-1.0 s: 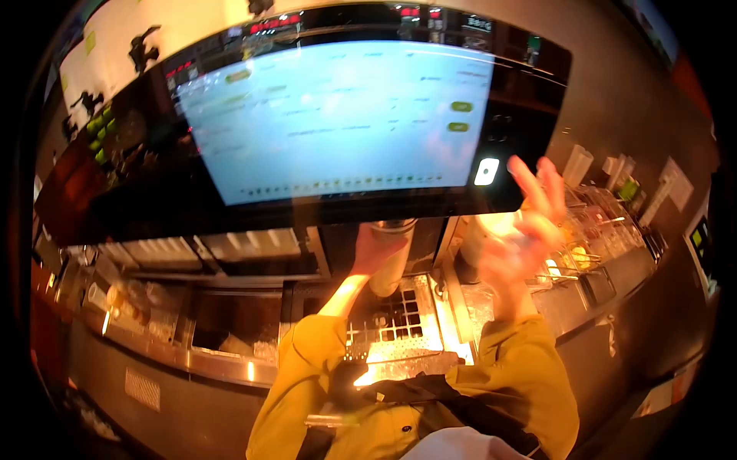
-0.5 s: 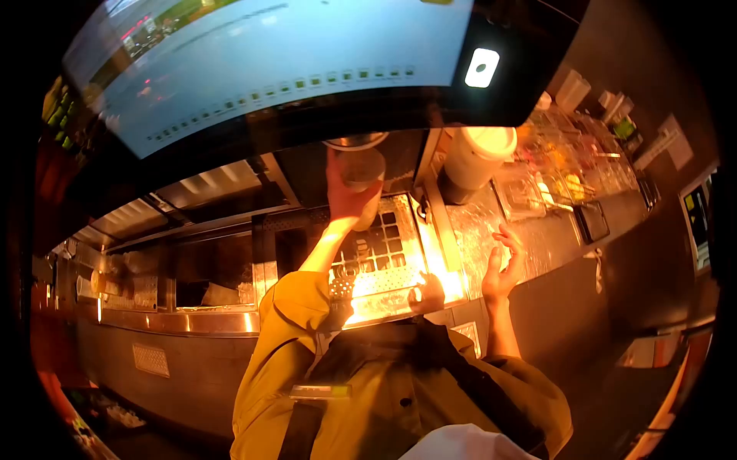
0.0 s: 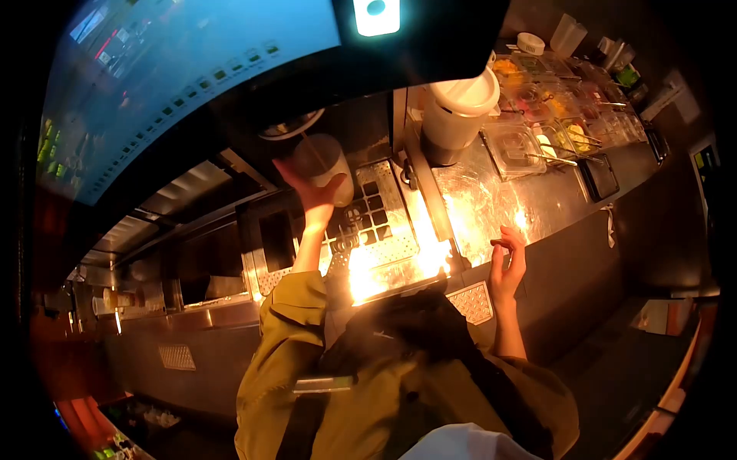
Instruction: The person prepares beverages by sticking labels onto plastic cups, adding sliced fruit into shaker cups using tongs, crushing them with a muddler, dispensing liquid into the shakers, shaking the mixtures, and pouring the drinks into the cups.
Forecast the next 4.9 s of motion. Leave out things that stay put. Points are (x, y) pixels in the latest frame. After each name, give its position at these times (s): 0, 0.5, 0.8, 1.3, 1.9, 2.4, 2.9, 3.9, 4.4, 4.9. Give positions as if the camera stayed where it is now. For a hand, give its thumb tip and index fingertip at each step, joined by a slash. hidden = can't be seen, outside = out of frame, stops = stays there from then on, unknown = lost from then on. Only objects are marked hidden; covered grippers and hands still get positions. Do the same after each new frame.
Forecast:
clear plastic cup: hidden hidden hidden (677, 120) (662, 104) (651, 93) (654, 89) (705, 156) hidden (709, 171)
white and green sticker label: hidden hidden hidden hidden hidden (659, 162) (659, 161) (700, 157) (710, 187) (702, 173)
left hand: (341, 173)/(274, 160) (586, 290)/(580, 293) (614, 312)/(612, 312) (671, 209)/(671, 208) (647, 106)/(645, 105) (639, 96)/(634, 88) (641, 93)/(637, 84) (696, 156)/(691, 153) (710, 179)/(708, 165) (682, 164)/(679, 162)
right hand: (497, 247)/(501, 241) (611, 293)/(617, 288) (631, 286)/(633, 285) (676, 218)/(676, 219) (662, 162)/(662, 161) (659, 163)/(661, 161) (660, 162)/(661, 160) (700, 157)/(700, 156) (713, 186)/(709, 182) (705, 176)/(707, 178)

